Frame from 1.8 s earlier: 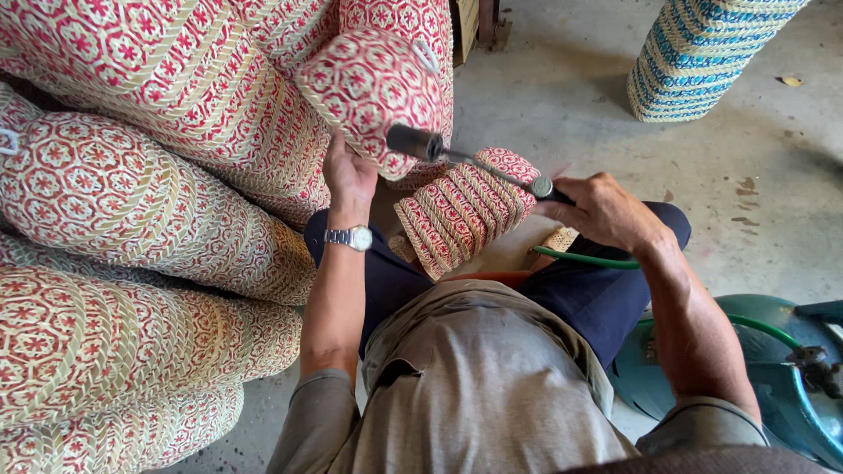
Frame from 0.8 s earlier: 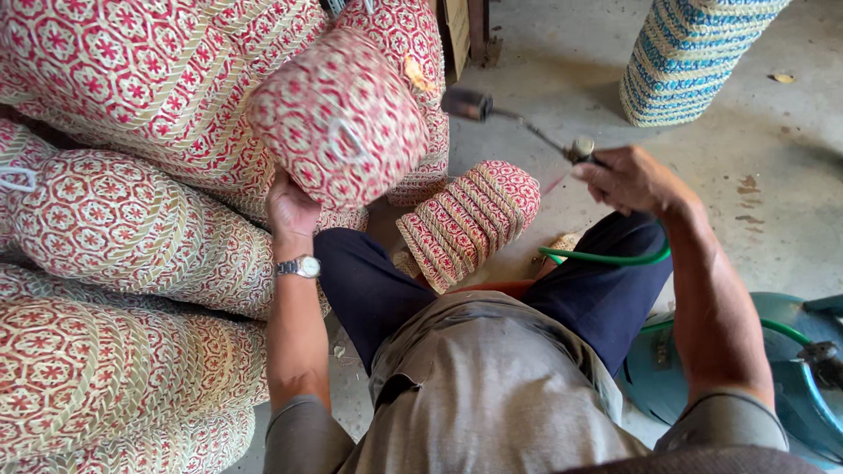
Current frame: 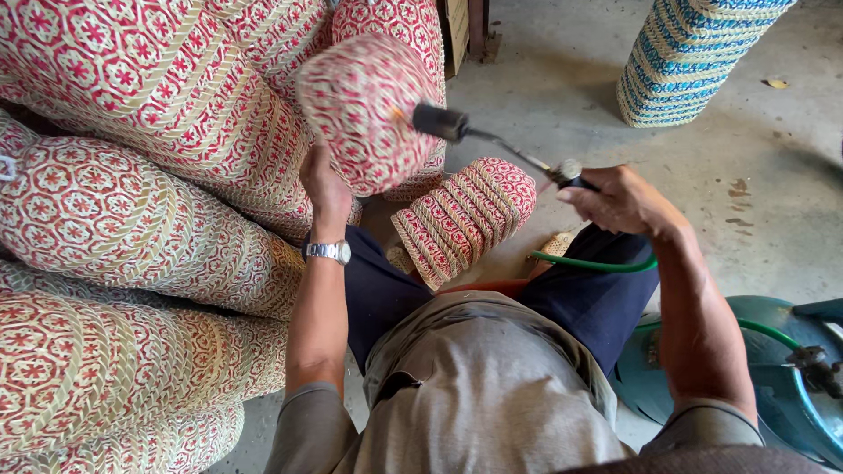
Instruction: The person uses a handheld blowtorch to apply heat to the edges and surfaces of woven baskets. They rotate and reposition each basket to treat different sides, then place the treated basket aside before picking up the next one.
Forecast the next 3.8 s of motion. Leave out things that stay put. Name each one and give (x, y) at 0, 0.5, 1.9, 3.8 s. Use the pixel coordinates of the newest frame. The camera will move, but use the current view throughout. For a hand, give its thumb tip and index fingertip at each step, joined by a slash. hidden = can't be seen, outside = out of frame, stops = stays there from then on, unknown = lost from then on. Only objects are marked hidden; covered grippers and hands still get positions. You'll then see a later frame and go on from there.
handheld gas blowtorch: (524, 158) (593, 92) (584, 78) (564, 52)
red patterned woven basket: (369, 112) (350, 19) (384, 0) (387, 2)
left hand: (321, 140)/(328, 139) (317, 66)/(326, 57) (399, 19)/outside outside
right hand: (562, 194)/(581, 210) (597, 135)/(598, 158) (584, 108)/(583, 128) (546, 100)/(550, 100)

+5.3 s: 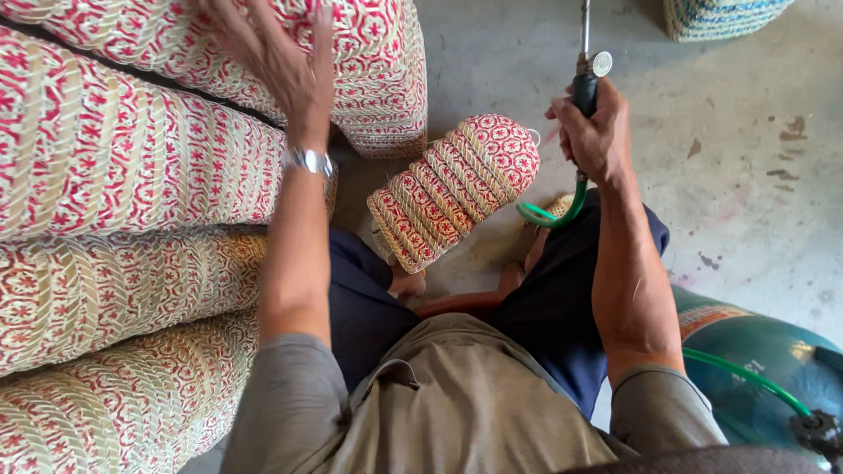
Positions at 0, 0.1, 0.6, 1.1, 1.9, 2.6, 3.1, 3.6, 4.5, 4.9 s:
handheld gas blowtorch: (585, 46) (591, 45) (610, 76) (551, 117) (576, 123) (525, 149) (529, 161) (542, 179) (481, 259) (479, 250)
red patterned woven basket: (316, 20) (289, 21) stops
red patterned woven basket: hidden hidden hidden hidden (489, 177) (472, 196) (465, 209) (336, 208) (209, 153) (180, 117)
red patterned woven basket: hidden hidden hidden hidden hidden (426, 196) (413, 209) (471, 259) (489, 314) (489, 314)
short stack of nested red woven baskets: (453, 191) (453, 191) (454, 178) (496, 154) (544, 119) (425, 254) stops
left hand: (325, 8)/outside (345, 102)/(277, 82) (401, 210)/(404, 207) (488, 178)/(486, 169) (493, 205)/(489, 199) (475, 207)/(483, 213) (467, 227)/(462, 239) (278, 228)/(300, 232) (67, 196)/(104, 151) (78, 196)/(109, 143)
right hand: (560, 101)/(570, 94) (564, 97)/(574, 92) (581, 108)/(593, 100) (525, 163)/(554, 156) (536, 158)/(570, 164) (486, 211)/(540, 197) (504, 213)/(542, 208) (524, 234)/(532, 234) (515, 316)/(534, 287) (513, 309)/(548, 293)

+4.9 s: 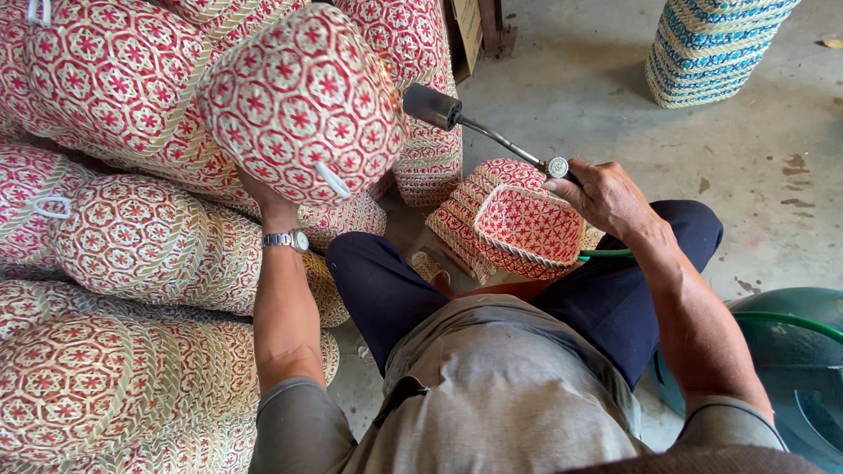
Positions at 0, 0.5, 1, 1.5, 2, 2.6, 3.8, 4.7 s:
handheld gas blowtorch: (516, 150) (496, 181) (507, 166) (518, 155) (516, 140) (510, 134) (508, 163) (521, 148)
red patterned woven basket: (303, 105) (306, 84) (312, 87) (324, 109) (347, 130) (365, 130) (352, 134) (331, 129)
left hand: (230, 149)/(252, 123) (264, 147)/(291, 114) (247, 148)/(273, 135) (237, 124)/(263, 154) (279, 115)/(292, 152) (317, 120)/(328, 155) (310, 148)/(320, 143) (285, 171)/(296, 156)
right hand: (547, 187)/(570, 183) (530, 210)/(552, 204) (542, 202)/(548, 187) (545, 186)/(554, 177) (545, 173)/(566, 172) (539, 169)/(558, 162) (542, 193)/(575, 192) (547, 175)/(570, 181)

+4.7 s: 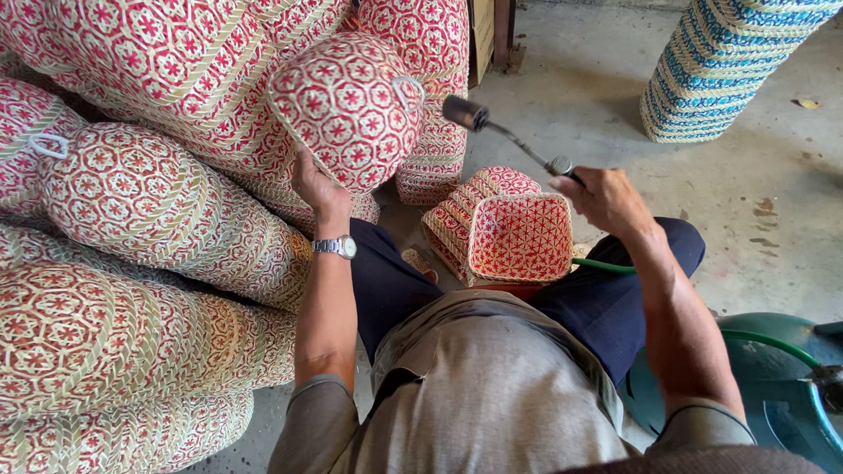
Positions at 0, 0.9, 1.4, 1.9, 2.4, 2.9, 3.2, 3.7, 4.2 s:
handheld gas blowtorch: (531, 153) (529, 178) (503, 160) (538, 130) (507, 93) (541, 99) (557, 95) (541, 108) (479, 179)
red patterned woven basket: (346, 112) (361, 104) (379, 115) (343, 96) (386, 104) (429, 120) (463, 141) (474, 203) (458, 139)
left hand: (295, 147)/(306, 134) (305, 141)/(323, 122) (352, 125)/(367, 126) (377, 158)/(376, 147) (405, 184)/(411, 169) (459, 196)/(459, 185) (495, 218)/(492, 188) (425, 160)/(411, 170) (397, 166)/(401, 166)
right hand: (553, 180)/(573, 190) (555, 203)/(577, 212) (539, 193)/(566, 195) (568, 170)/(597, 179) (525, 133)/(547, 139) (513, 150)/(548, 159) (546, 142)/(558, 158) (541, 156)/(562, 160) (511, 207)/(527, 208)

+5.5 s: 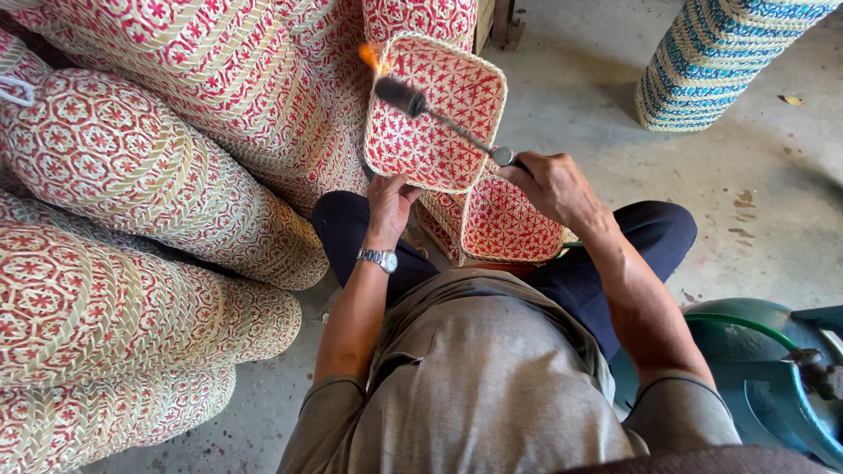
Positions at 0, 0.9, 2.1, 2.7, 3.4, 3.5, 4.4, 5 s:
handheld gas blowtorch: (469, 136) (532, 122) (511, 129) (488, 147) (517, 163) (523, 138) (590, 93) (590, 97)
red patterned woven basket: (436, 113) (398, 109) (408, 93) (423, 92) (431, 108) (433, 109) (456, 147) (490, 141)
left hand: (404, 173)/(398, 159) (382, 177)/(365, 161) (386, 162)/(359, 143) (394, 166)/(384, 152) (403, 168)/(395, 159) (403, 170)/(395, 161) (376, 127)/(369, 153) (404, 128)/(389, 101)
right hand: (503, 174)/(517, 173) (557, 162)/(572, 175) (532, 163)/(553, 176) (518, 178)/(527, 182) (536, 188)/(550, 191) (540, 170)/(565, 182) (570, 141)/(579, 156) (568, 141)/(581, 153)

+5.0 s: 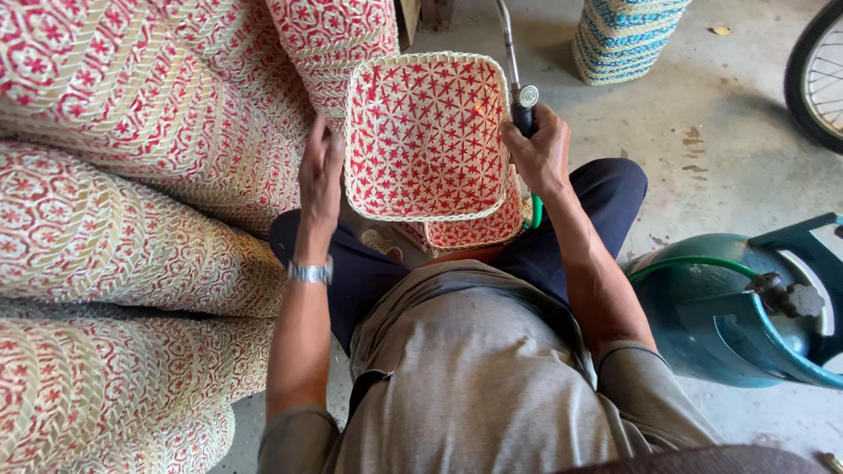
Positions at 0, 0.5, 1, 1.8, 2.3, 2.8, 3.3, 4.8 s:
handheld gas blowtorch: (515, 72) (521, 75) (424, 175) (438, 149) (434, 160) (423, 184) (557, 76) (546, 78)
red patterned woven basket: (427, 137) (392, 105) (372, 127) (373, 133) (355, 125) (354, 125) (319, 99) outside
left hand: (334, 142)/(318, 117) (346, 176)/(336, 158) (300, 161)/(303, 150) (324, 182)/(333, 176) (306, 181)/(303, 190) (305, 190)/(317, 176) (289, 160)/(274, 149) outside
right hand: (505, 121)/(520, 129) (512, 125)/(517, 131) (454, 198)/(467, 194) (475, 186)/(487, 180) (461, 189)/(480, 190) (458, 197)/(465, 193) (566, 115)/(556, 136) (553, 111)/(542, 128)

